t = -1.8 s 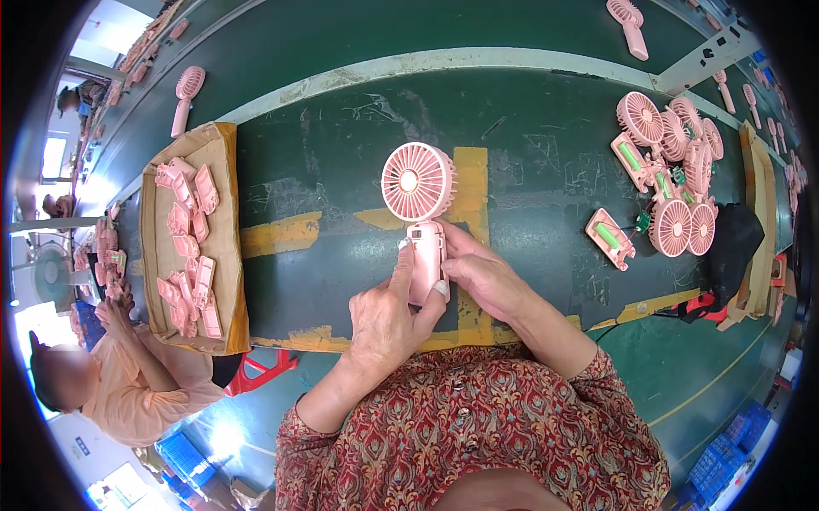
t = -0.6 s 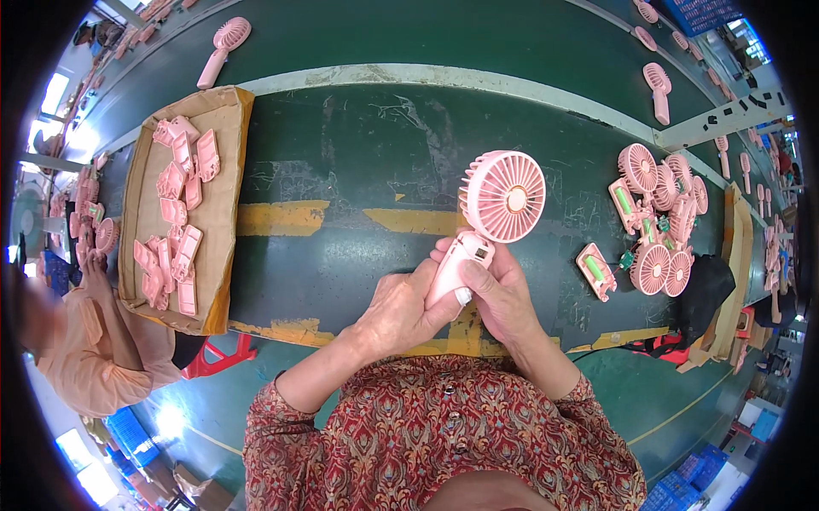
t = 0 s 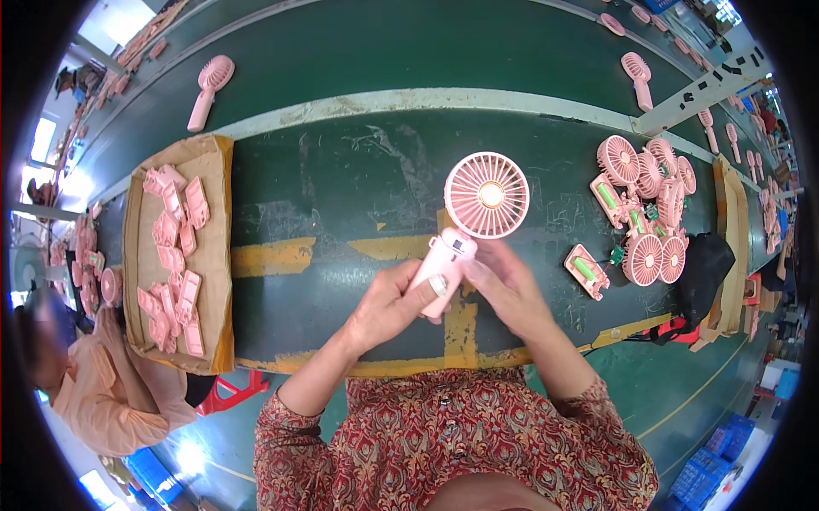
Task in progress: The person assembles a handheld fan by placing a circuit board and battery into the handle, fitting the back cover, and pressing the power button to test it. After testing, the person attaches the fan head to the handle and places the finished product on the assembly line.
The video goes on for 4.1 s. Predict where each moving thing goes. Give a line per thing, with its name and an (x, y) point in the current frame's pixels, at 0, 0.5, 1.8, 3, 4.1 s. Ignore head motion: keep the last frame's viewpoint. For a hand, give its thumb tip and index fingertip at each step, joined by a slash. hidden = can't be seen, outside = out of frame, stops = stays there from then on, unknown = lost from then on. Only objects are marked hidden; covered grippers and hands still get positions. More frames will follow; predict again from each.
pink handheld fan: (471, 225) (358, 28) (530, 78) stops
round pink fan head: (644, 259) (644, 259) (412, 199) (421, 240) (424, 214)
pink fan handle with battery and circuit board: (586, 271) (576, 256) (497, 278) (463, 317) (457, 296)
left hand: (441, 280)/(444, 284) (360, 69)/(340, 51) (422, 213)/(402, 183) (433, 250)/(410, 211) (431, 284)/(427, 274)
right hand: (466, 267)/(462, 236) (578, 277)/(584, 238) (479, 294)/(503, 261) (441, 296)/(437, 295) (448, 260)/(433, 270)

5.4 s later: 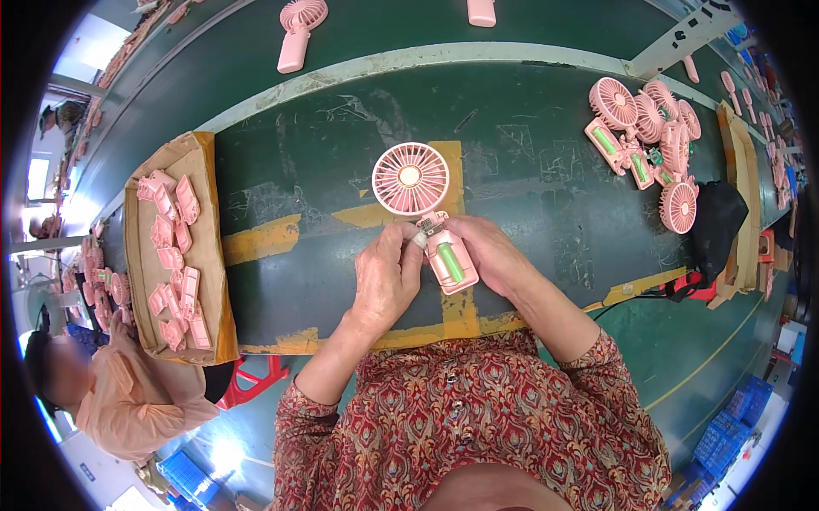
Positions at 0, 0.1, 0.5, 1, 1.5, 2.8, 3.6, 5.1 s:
round pink fan head: (409, 179) (410, 179) (408, 181) (407, 182) (410, 180) (420, 174) (427, 169) (423, 167)
pink handle cover: hidden hidden hidden hidden hidden hidden (180, 194) (405, 256)
left hand: (417, 242)/(413, 237) (417, 243)/(413, 238) (418, 245)/(420, 230) (421, 262)/(433, 228) (417, 251)/(427, 223) (415, 271)/(425, 248) (193, 201)/(176, 173) (415, 283)/(380, 246)
right hand: (448, 217)/(429, 229) (449, 218)/(428, 229) (447, 220)/(426, 228) (439, 243)/(422, 232) (439, 219)/(424, 229) (442, 217)/(425, 219) (446, 211)/(433, 213) (438, 214)/(419, 214)

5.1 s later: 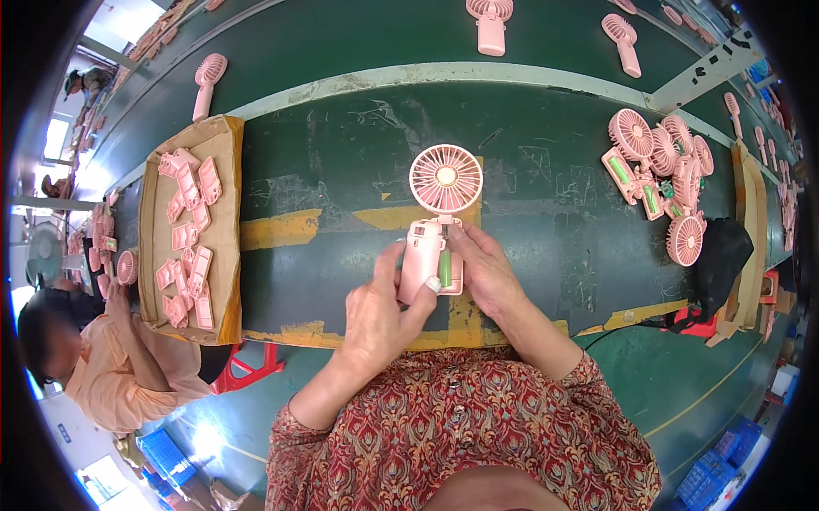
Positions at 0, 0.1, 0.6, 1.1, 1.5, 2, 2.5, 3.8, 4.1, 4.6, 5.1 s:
round pink fan head: (445, 178) (445, 177) (438, 178) (432, 183) (435, 187) (475, 180) (495, 191) (469, 166) (495, 177) (448, 14) (445, 0)
pink fan handle with battery and circuit board: (447, 262) (449, 259) (443, 255) (434, 258) (435, 260) (436, 259) (446, 272) (441, 259) (461, 254) (440, 70) (430, 34)
pink handle cover: (420, 261) (430, 258) (435, 254) (431, 257) (433, 257) (435, 259) (448, 272) (436, 259) (457, 253) (440, 70) (430, 34)
round pink fan head: (631, 134) (631, 134) (631, 134) (631, 134) (631, 134) (631, 134) (631, 134) (631, 134) (631, 134) (631, 134) (690, 174)
pink fan handle with battery and circuit board: (621, 174) (621, 174) (621, 174) (621, 174) (621, 174) (621, 174) (621, 174) (621, 174) (621, 174) (624, 172) (634, 155)
left hand: (426, 288)/(396, 248) (437, 285)/(404, 238) (441, 280)/(411, 236) (441, 288)/(411, 243) (449, 294)/(422, 248) (455, 278)/(432, 274) (469, 301)/(446, 272) (434, 268)/(466, 273) (469, 280)/(464, 264) (437, 75)/(439, 99) (438, 53)/(422, 32)
right hand: (455, 224)/(436, 223) (454, 231)/(435, 221) (449, 258)/(431, 222) (446, 268)/(427, 227) (440, 249)/(431, 233) (471, 246)/(452, 219) (474, 266)/(464, 233) (470, 243)/(446, 211) (463, 251)/(458, 225) (620, 177)/(637, 167) (632, 176)/(641, 149)

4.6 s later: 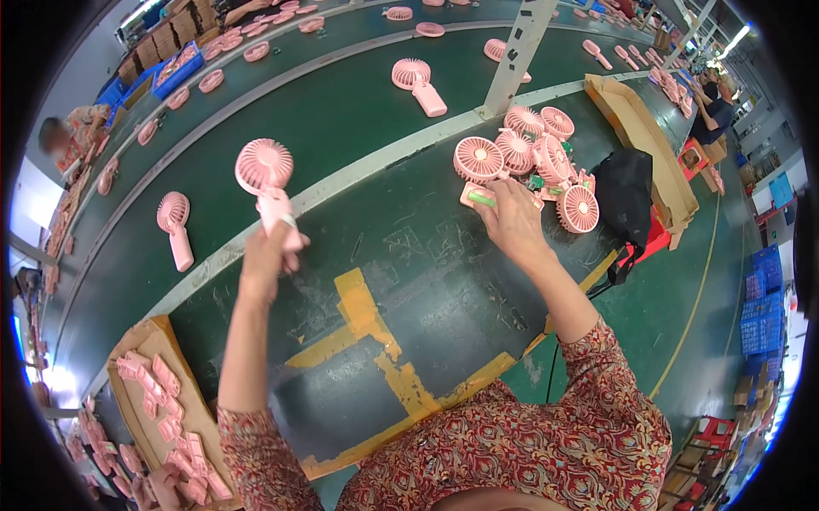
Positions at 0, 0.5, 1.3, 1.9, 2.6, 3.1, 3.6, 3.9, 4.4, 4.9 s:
round pink fan head: (264, 167) (265, 140) (313, 123) stops
pink fan handle with battery and circuit board: (280, 222) (266, 179) (319, 163) stops
pink handle cover: (280, 222) (266, 179) (319, 163) stops
round pink fan head: (479, 158) (535, 165) (405, 324) (302, 317) (329, 346) (315, 350) (328, 324) (329, 330) (323, 333) (330, 316)
pink fan handle with battery and circuit board: (482, 199) (470, 193) (441, 330) (414, 365) (389, 387) (383, 391) (387, 380) (383, 384) (385, 377) (384, 369)
left hand: (284, 222)/(297, 239) (282, 192)/(262, 178) (406, 359)/(394, 296) (284, 335)/(295, 311) (322, 365)/(315, 334) (312, 368)/(308, 342) (319, 345)/(319, 326) (324, 353)/(324, 333) (325, 352)/(325, 332) (364, 373)/(354, 364)
right hand: (481, 207)/(492, 187) (479, 212)/(471, 186) (437, 342)/(424, 325) (388, 372)/(387, 365) (352, 389)/(352, 390) (347, 384)/(341, 382) (361, 364)/(356, 365) (359, 368)/(354, 368) (362, 360)/(361, 364) (360, 344)/(357, 352)

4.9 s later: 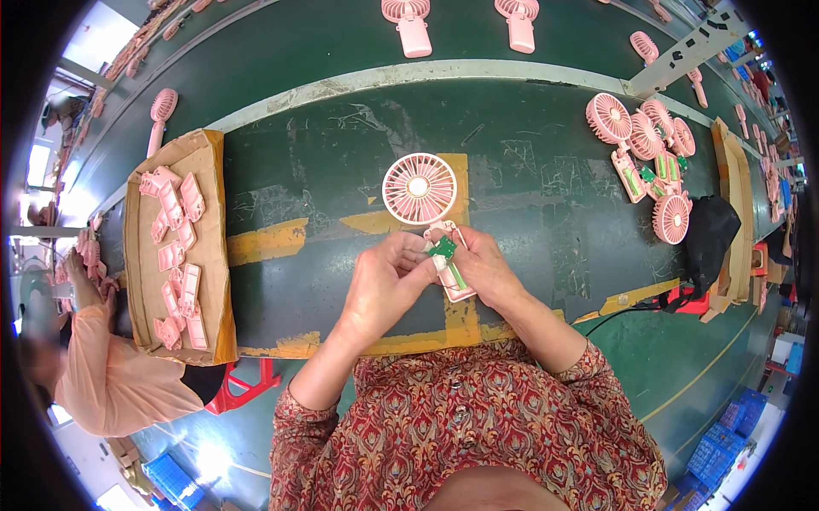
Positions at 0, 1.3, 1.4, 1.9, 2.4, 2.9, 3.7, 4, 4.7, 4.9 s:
left hand: (433, 260)/(425, 247) (416, 259)/(416, 250) (416, 251)/(416, 248) (417, 255)/(417, 248) (421, 252)/(427, 237) (422, 272)/(437, 243) (430, 257)/(438, 221) (427, 257)/(424, 224) (423, 261)/(419, 259) (428, 266)/(425, 269)
right hand: (439, 230)/(427, 238) (454, 218)/(429, 233) (451, 220)/(428, 233) (452, 228)/(429, 238) (450, 231)/(429, 241) (439, 257)/(427, 246) (453, 247)/(435, 240) (441, 231)/(430, 242) (448, 225)/(430, 233) (447, 225)/(429, 233)

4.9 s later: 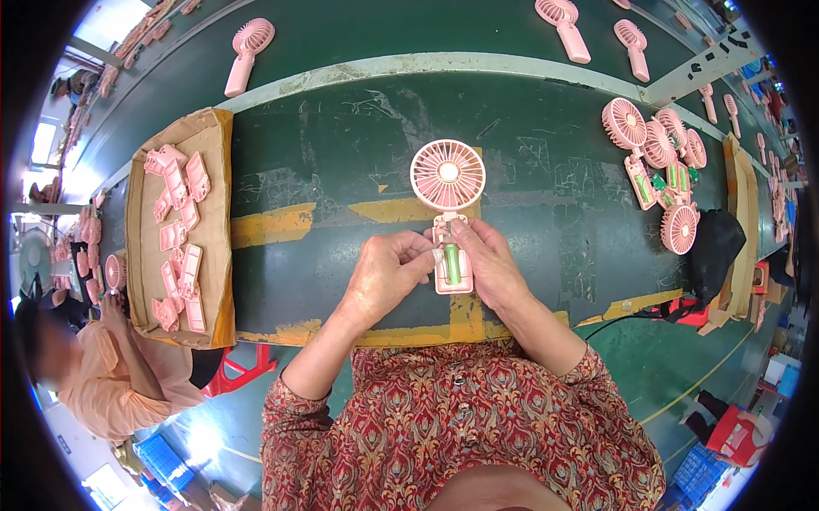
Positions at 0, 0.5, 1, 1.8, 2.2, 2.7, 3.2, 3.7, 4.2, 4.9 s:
round pink fan head: (448, 174) (444, 171) (446, 171) (444, 172) (446, 173) (441, 171) (439, 172) (440, 173) (434, 173) (431, 180)
pink handle cover: (196, 176) (196, 176) (194, 177) (382, 253) (381, 240) (409, 243) (381, 239) (431, 253) stops
left hand: (436, 257)/(432, 260) (442, 253)/(442, 244) (213, 181)/(197, 175) (388, 209)/(385, 200) (396, 267)/(374, 214) (404, 264)/(390, 248) (382, 270)/(359, 232) (437, 281)/(408, 235) (444, 279)/(410, 236) (447, 291)/(411, 235)
right hand: (458, 217)/(438, 223) (453, 232)/(442, 218) (448, 239)/(440, 216) (446, 242)/(436, 221) (446, 241)/(438, 221) (442, 238)/(435, 219) (442, 241)/(432, 221) (446, 238)/(435, 219) (455, 257)/(430, 215) (437, 250)/(429, 221)

